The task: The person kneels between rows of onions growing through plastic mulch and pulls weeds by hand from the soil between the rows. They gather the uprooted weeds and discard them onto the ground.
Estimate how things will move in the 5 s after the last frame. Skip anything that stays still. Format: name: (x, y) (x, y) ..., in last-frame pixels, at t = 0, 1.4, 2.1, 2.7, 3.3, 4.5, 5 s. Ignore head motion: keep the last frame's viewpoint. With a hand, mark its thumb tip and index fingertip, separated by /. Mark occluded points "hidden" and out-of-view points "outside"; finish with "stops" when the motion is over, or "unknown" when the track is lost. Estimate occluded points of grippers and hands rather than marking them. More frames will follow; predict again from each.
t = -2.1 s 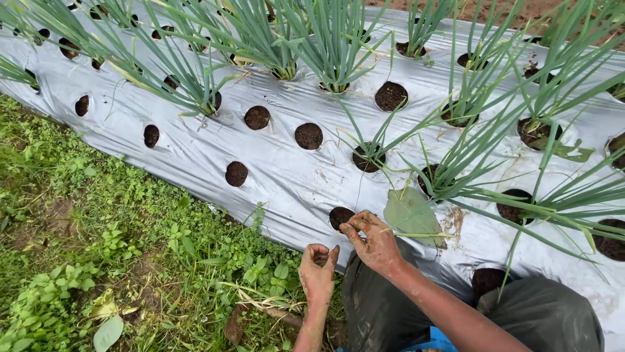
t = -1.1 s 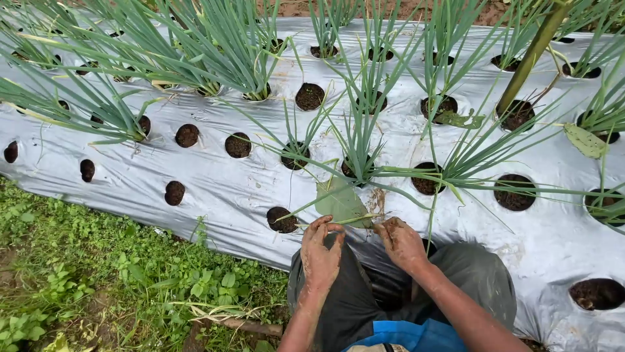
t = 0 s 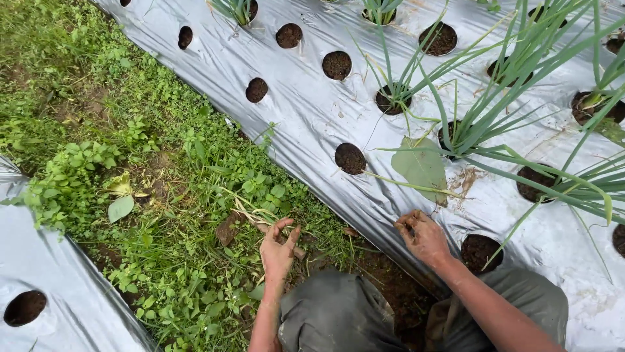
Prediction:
bunch of green weeds: hidden (327, 246) (327, 246) (331, 242) (332, 251) (327, 232) (325, 227)
left hand: (306, 231)/(297, 225) (284, 281)/(281, 276) (332, 253)/(331, 246) (343, 261)/(342, 259) (344, 262)/(344, 260) (334, 251)/(335, 251) (331, 246)/(334, 246)
right hand: (401, 226)/(400, 225) (344, 247)/(355, 247) (354, 229)/(361, 229) (348, 246)/(364, 251) (344, 256)/(354, 259) (343, 236)/(342, 220) (343, 237)/(343, 224)

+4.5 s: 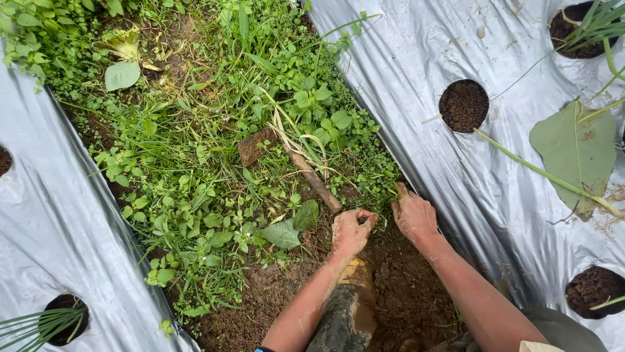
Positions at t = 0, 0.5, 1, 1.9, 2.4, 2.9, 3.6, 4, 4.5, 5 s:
bunch of green weeds: (393, 200) (387, 192) (391, 187) (388, 217) (389, 213) (395, 222) (371, 242) (374, 228) (385, 234) (384, 190)
left hand: (377, 219)/(378, 219) (373, 212)/(375, 212) (369, 210)/(370, 210) (368, 219)/(371, 199) (378, 229)/(379, 223) (391, 233)/(388, 228) (367, 248)/(360, 244) (364, 225)/(365, 226) (370, 219)/(367, 214) (376, 201)/(374, 190)
right hand: (395, 205)/(399, 185) (392, 205)/(395, 190) (398, 196)/(401, 200) (393, 227)/(397, 213) (381, 204)/(395, 221) (394, 210)/(401, 218) (377, 253)/(381, 258) (386, 236)/(381, 221) (396, 235)/(389, 224) (402, 194)/(395, 173)

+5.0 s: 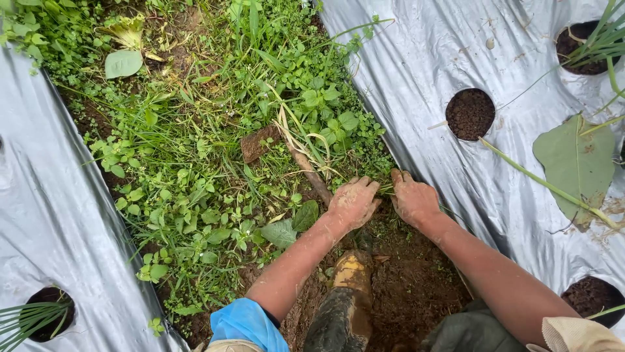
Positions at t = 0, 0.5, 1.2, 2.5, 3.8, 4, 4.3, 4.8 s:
bunch of green weeds: (389, 190) (384, 186) (370, 208) (372, 187) (370, 174) (363, 185) (364, 188) (359, 210)
left hand: (376, 202)/(374, 191) (368, 203)/(365, 192) (358, 209)/(356, 190) (360, 205)/(353, 186) (348, 203)/(347, 189) (348, 205)/(348, 191) (347, 206)/(347, 193) (336, 192)/(336, 177)
right hand: (402, 196)/(396, 175) (395, 185)/(394, 180) (375, 214)/(384, 210) (382, 192)/(375, 163) (380, 185)/(386, 178) (375, 200)/(364, 164) (380, 193)/(376, 183) (368, 222)/(369, 200)

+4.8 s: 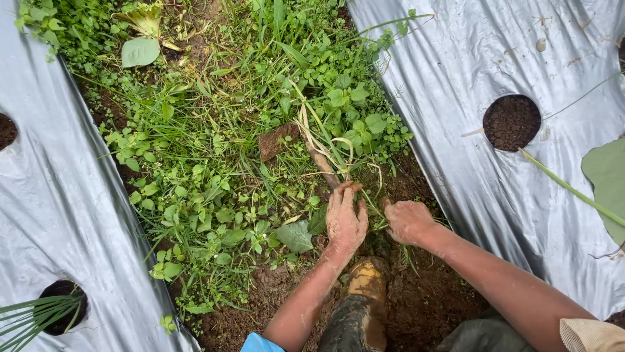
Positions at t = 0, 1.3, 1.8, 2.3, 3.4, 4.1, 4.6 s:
bunch of green weeds: (380, 218) (372, 228) (365, 209) (356, 201) (366, 232) (369, 193) (351, 208)
left hand: (360, 201)/(360, 186) (347, 211)/(347, 198) (342, 211)/(340, 199) (337, 214)/(334, 198) (333, 215)/(329, 199) (339, 219)/(335, 204) (339, 223)/(334, 210)
right hand: (389, 232)/(390, 209) (384, 233)/(386, 225) (377, 213)/(374, 201) (369, 208)/(366, 197) (371, 236)/(378, 231) (376, 201)/(384, 197) (367, 212)/(363, 206)

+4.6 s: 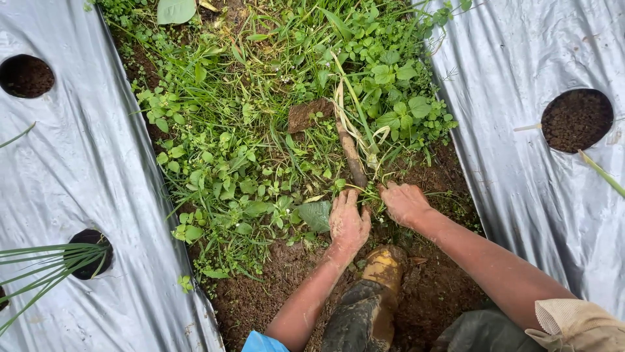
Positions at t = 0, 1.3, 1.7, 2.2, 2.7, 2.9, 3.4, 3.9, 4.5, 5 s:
bunch of green weeds: (376, 197) (392, 214) (422, 248) (441, 239) (436, 227) (449, 197) (430, 211) (450, 187) (431, 214) (425, 208)
left hand: (364, 210)/(360, 196) (377, 219)/(374, 207) (406, 224)/(411, 213) (438, 227)/(443, 216) (428, 219)/(432, 210) (426, 213)/(428, 201) (413, 217)/(415, 199) (411, 217)/(412, 198) (403, 218)/(408, 200) (400, 217)/(407, 198)
right hand: (392, 202)/(388, 196) (405, 224)/(409, 220) (431, 260)/(439, 253) (461, 246)/(458, 222) (455, 237)/(450, 228) (476, 208)/(469, 188) (446, 224)/(446, 208) (471, 196)/(476, 194) (453, 220)/(456, 222) (445, 216)/(446, 217)

